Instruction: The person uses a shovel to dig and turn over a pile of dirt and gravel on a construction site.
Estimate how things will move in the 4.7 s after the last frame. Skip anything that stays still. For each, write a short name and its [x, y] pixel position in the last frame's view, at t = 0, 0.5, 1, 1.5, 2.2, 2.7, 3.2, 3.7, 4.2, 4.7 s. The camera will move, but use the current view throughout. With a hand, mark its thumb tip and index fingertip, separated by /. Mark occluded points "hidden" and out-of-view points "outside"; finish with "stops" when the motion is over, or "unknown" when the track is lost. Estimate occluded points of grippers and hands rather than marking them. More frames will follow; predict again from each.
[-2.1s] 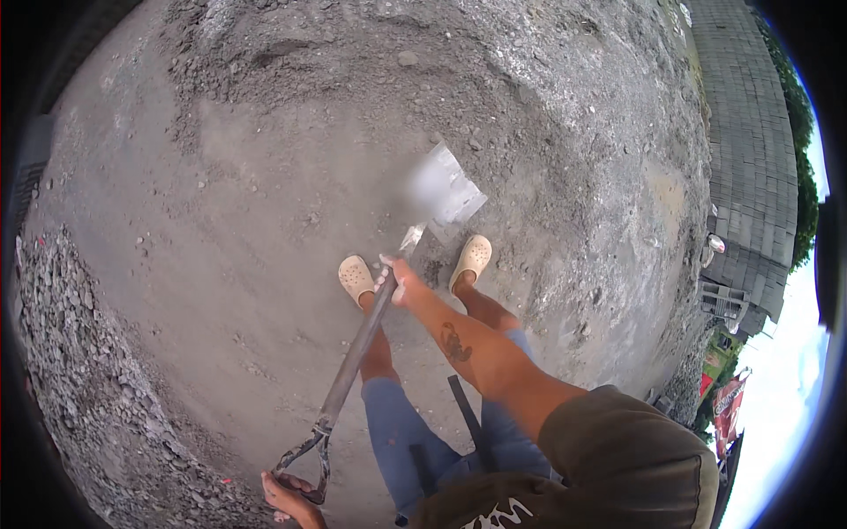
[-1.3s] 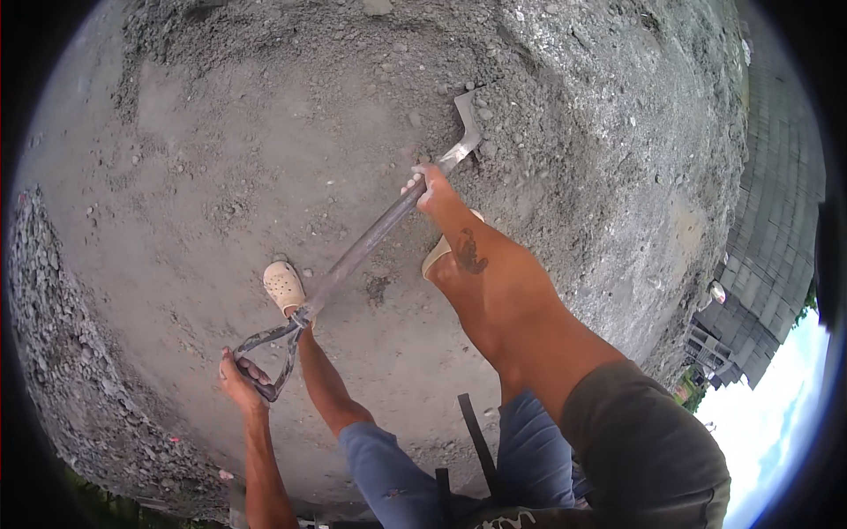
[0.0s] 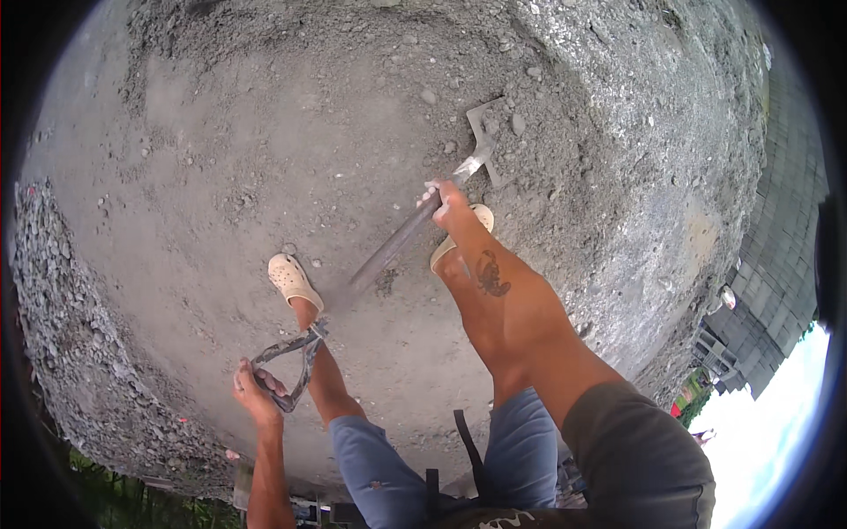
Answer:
metal shovel with D-handle: [396, 245] [390, 292] [266, 476] [348, 528] outside [387, 522] [473, 329] [552, 310] [535, 249] [498, 312]
left hand: [239, 357]/[257, 372] [227, 381]/[242, 394] [114, 472]/[126, 473] outside outside outside [349, 388]/[364, 393] [478, 393]/[474, 371] [408, 267]/[415, 286] [271, 317]/[282, 336]
right hand: [429, 177]/[430, 177] [458, 199]/[453, 202] [321, 421]/[324, 424] [387, 497]/[385, 499] [377, 504]/[376, 507] [383, 482]/[378, 479] [452, 303]/[445, 306] [522, 291]/[518, 296] [544, 220]/[542, 224] [537, 284]/[534, 285]

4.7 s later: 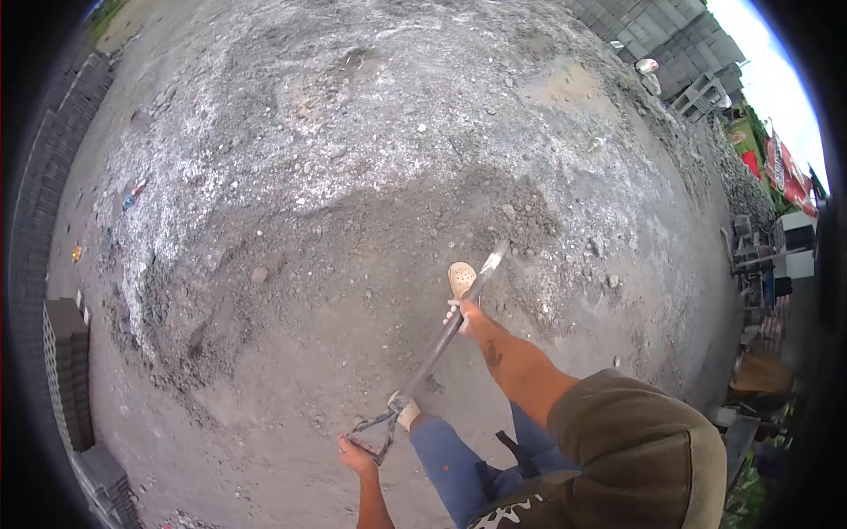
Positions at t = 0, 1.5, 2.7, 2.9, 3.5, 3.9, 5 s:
metal shovel with D-handle: [446, 336] outside outside outside outside [133, 480] [144, 460]
left hand: [344, 431]/[359, 437] outside outside outside outside [142, 511]/[144, 515] [158, 509]/[159, 501]
right hand: [459, 299]/[461, 300] [604, 528]/[601, 527] outside outside [189, 497]/[193, 496] [141, 475]/[144, 479] [163, 468]/[168, 474]

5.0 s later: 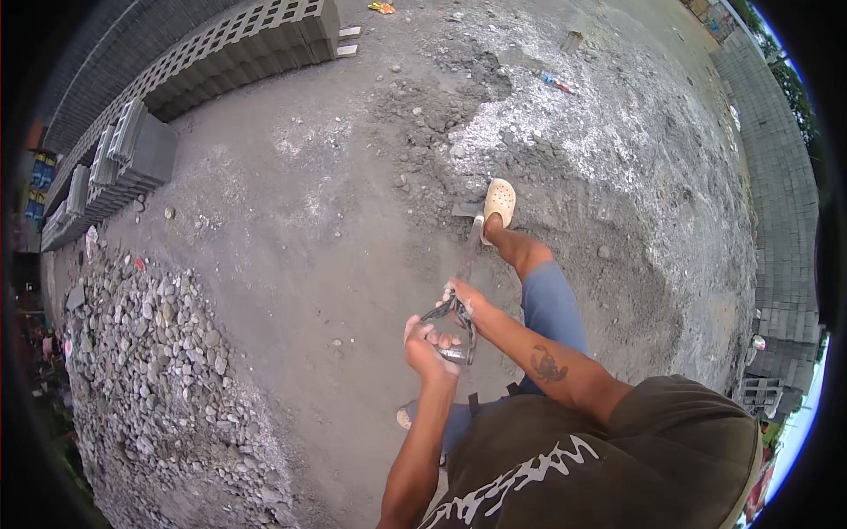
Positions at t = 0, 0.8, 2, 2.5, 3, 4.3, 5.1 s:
metal shovel with D-handle: [467, 267] [472, 279] [470, 262] [453, 271] [450, 341] outside [458, 455]
left hand: [421, 339]/[409, 325] [428, 342]/[421, 330] [420, 375]/[436, 373] [392, 384]/[410, 384] [350, 470]/[369, 472] outside [351, 527]/[367, 522]
right hand: [440, 290]/[434, 299] [453, 288]/[449, 296] [455, 276]/[461, 282] [453, 236]/[455, 238] [452, 287]/[455, 291] outside [466, 410]/[463, 413]

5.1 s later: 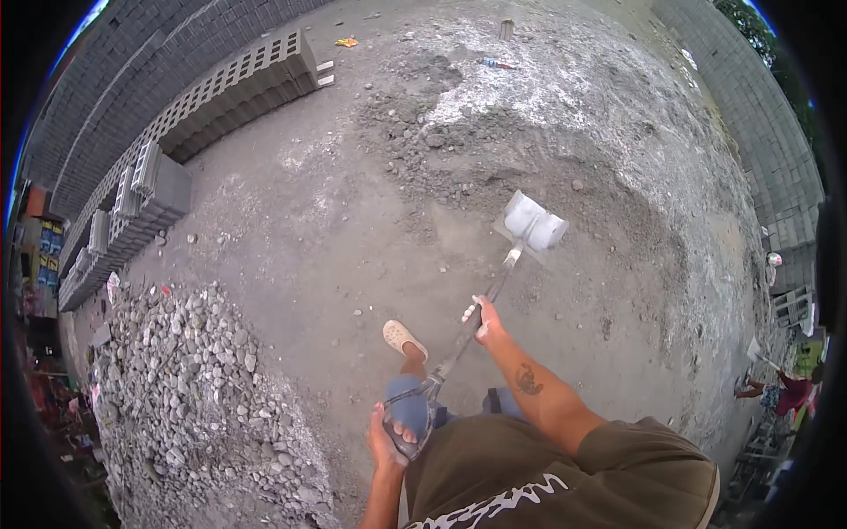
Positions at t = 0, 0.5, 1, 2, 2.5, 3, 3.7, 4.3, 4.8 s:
metal shovel with D-handle: [474, 321] [373, 320] [382, 239] [411, 239] [405, 236] [411, 226] [379, 295] [528, 446] outside
left hand: [374, 405]/[393, 407] [301, 420]/[312, 427] [335, 291]/[345, 295] [375, 304]/[388, 303] [356, 305]/[365, 308] [368, 292]/[378, 295] [295, 395]/[308, 403] [404, 424]/[403, 435] outside
right hand: [477, 296]/[475, 302] [359, 320]/[360, 324] [389, 232]/[389, 233] [408, 237]/[410, 239] [404, 220]/[407, 222] [416, 206]/[416, 209] [386, 266]/[387, 269] [561, 426]/[560, 433] outside

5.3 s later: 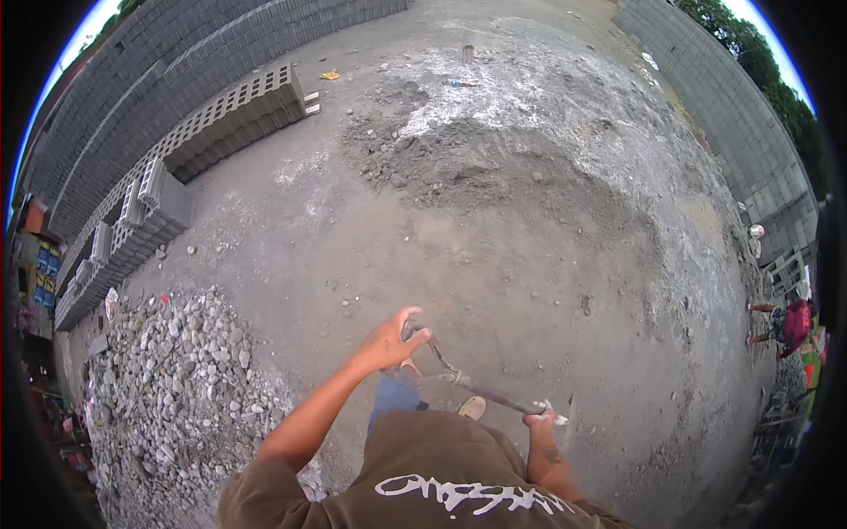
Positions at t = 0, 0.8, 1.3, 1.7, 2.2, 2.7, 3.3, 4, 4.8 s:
metal shovel with D-handle: [496, 398] [370, 258] [346, 152] [341, 185] [351, 170] [352, 188] [283, 254] [278, 246] [292, 233]
large pale stone: hidden hidden hidden hidden hidden [345, 139] [323, 183] [281, 219] [276, 426]
left hand: [422, 332]/[412, 314] [260, 310]/[263, 319] [278, 192]/[284, 192] [263, 208]/[273, 208] [299, 205]/[307, 204] [282, 243]/[288, 246] [218, 299]/[230, 306] [223, 255]/[226, 267] [239, 282]/[230, 295]
right hand: [545, 398]/[545, 403] [404, 231]/[403, 233] [363, 141]/[365, 145] [353, 185]/[355, 190] [370, 158]/[376, 162] [363, 178]/[367, 180] [289, 246]/[304, 250] [294, 250]/[299, 256] [295, 233]/[297, 237]

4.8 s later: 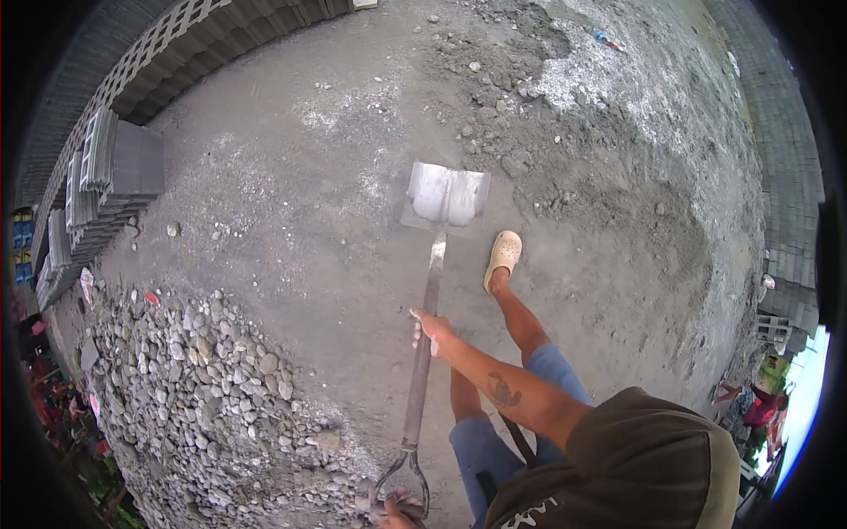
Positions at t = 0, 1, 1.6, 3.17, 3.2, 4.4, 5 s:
metal shovel with D-handle: [425, 341] [452, 226] [413, 262] [407, 223] [416, 205] [475, 273] [521, 279]
left hand: [388, 496]/[367, 498] [370, 318]/[380, 317] [339, 402]/[358, 402] [324, 362]/[343, 360] [327, 327]/[343, 326] [373, 405]/[382, 400] [453, 366]/[461, 373]
right hand: [412, 311]/[416, 320] [458, 196]/[464, 200] [406, 239]/[408, 243] [398, 213]/[400, 216] [408, 194]/[410, 196] [471, 236]/[476, 240] [513, 254]/[514, 256]

